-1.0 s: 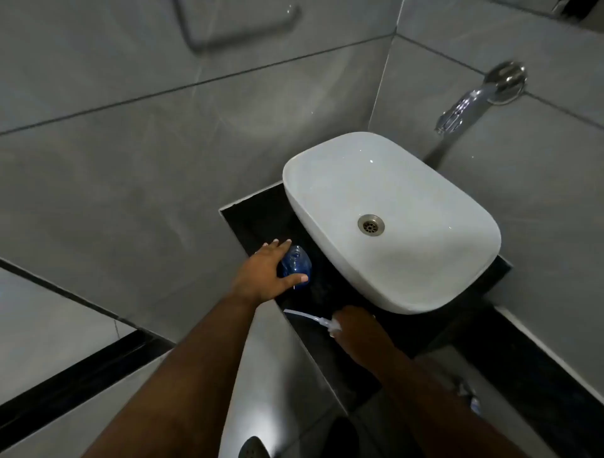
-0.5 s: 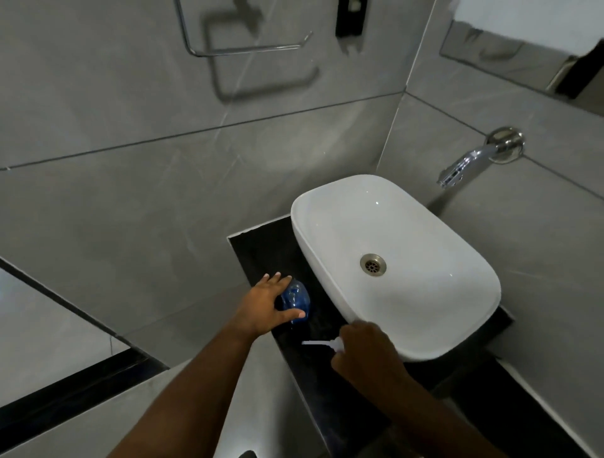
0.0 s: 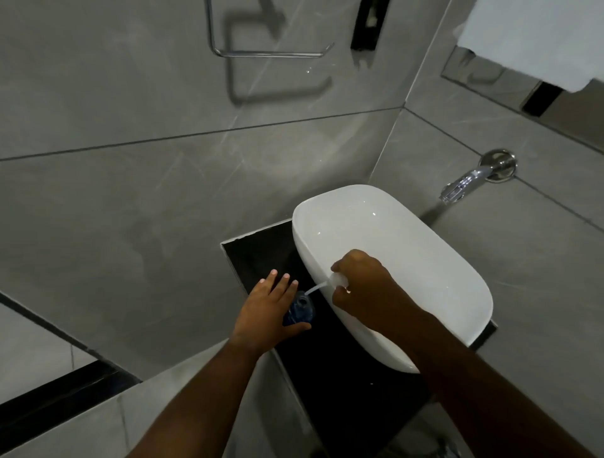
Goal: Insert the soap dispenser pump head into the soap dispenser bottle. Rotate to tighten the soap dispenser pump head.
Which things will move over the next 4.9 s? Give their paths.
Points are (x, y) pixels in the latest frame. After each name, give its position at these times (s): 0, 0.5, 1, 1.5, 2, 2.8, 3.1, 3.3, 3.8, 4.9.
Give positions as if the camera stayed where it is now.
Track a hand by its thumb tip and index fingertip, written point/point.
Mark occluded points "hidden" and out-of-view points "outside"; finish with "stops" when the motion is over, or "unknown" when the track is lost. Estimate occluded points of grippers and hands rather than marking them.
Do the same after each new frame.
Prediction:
white soap dispenser pump head with tube: (337, 280) (308, 296) stops
right hand: (335, 286)/(336, 270) (301, 298)/(298, 279) (294, 307)/(295, 285) (299, 308)/(300, 287) (302, 305)/(306, 300) (305, 305)/(307, 290) (304, 302)/(310, 292) (306, 301)/(302, 291) (302, 301)/(310, 299) (300, 299)/(301, 293)

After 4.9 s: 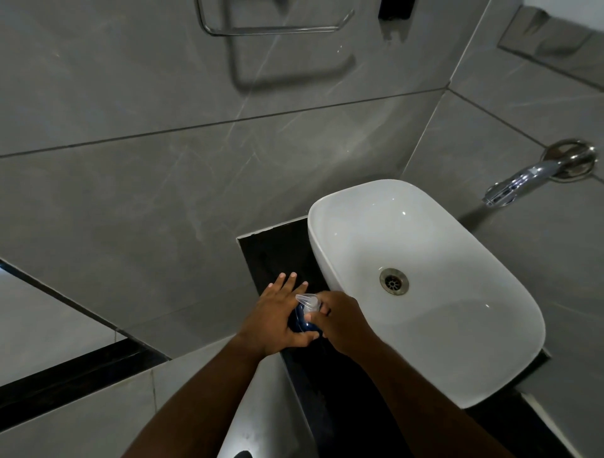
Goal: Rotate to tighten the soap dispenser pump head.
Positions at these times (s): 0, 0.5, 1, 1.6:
right hand: (306, 307)/(309, 300) (304, 309)/(307, 304) (301, 307)/(312, 294) (310, 306)/(307, 283)

